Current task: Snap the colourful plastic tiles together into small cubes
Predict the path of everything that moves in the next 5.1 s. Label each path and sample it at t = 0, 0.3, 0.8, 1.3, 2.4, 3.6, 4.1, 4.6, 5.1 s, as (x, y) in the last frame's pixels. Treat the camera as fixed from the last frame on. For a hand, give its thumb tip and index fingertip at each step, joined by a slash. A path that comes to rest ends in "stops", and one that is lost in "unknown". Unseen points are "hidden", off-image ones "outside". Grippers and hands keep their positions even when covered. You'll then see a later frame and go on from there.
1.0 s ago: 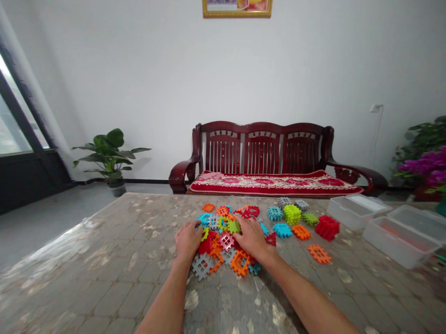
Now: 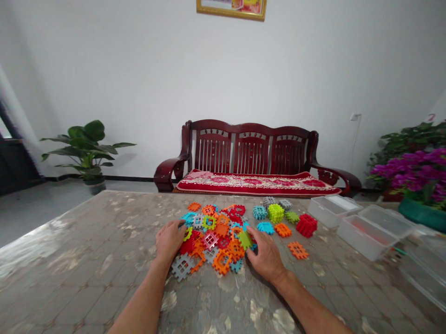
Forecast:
solid lime green tile: (245, 239) (244, 240) (244, 240) (241, 243) (240, 241) (286, 202) (291, 214) stops
right hand: (252, 248)/(246, 228) (251, 249)/(245, 229) (251, 249)/(244, 228) (250, 250)/(243, 229) (245, 246)/(245, 226) (286, 204)/(292, 194) (292, 210)/(294, 206) (294, 214)/(295, 210) (268, 211)/(263, 206)

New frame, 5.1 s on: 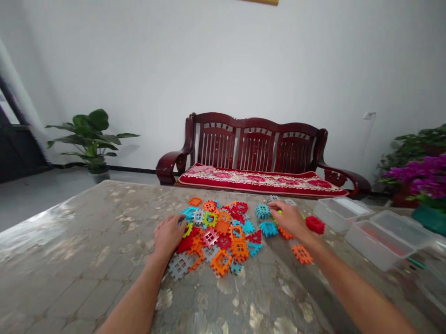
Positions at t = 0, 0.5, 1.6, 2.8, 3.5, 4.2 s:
lime green open-frame tile: (210, 219) (209, 218) (244, 237) (263, 214) (279, 207) (280, 208)
right hand: (272, 210)/(266, 205) (207, 225)/(209, 207) (248, 238)/(244, 223) (263, 221)/(263, 206) (284, 209)/(282, 198) (243, 254)/(235, 245)

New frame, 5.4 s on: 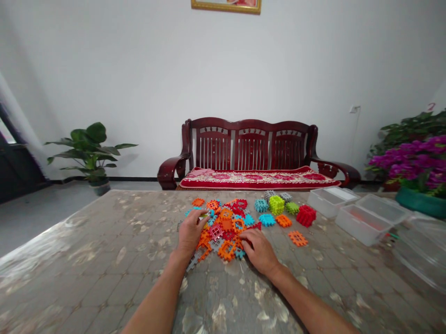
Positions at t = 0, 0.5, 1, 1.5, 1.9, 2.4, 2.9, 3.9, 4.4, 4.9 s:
lime green open-frame tile: (203, 220) (223, 246) (220, 243) (218, 242) (232, 224) (243, 229) (241, 228) (242, 226) (242, 227) (248, 218)
left hand: (207, 216)/(208, 213) (228, 230)/(232, 226) (183, 218)/(180, 214) (184, 224)/(184, 220) stops
right hand: (244, 241)/(238, 240) (245, 242)/(237, 240) (241, 240)/(237, 235) (224, 238)/(220, 232) (239, 224)/(232, 219) (253, 235)/(243, 223) (246, 236)/(241, 222) (244, 232)/(243, 217) (245, 234)/(243, 220) (251, 223)/(252, 210)

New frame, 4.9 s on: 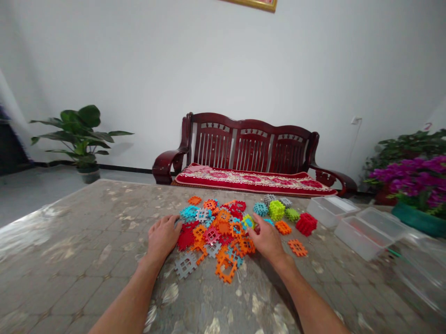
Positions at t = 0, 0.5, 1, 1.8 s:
lime green open-frame tile: (248, 223) (278, 203) stops
right hand: (250, 228)/(251, 214) (279, 204)/(285, 196) (276, 203)/(282, 197) (248, 241)/(242, 237)

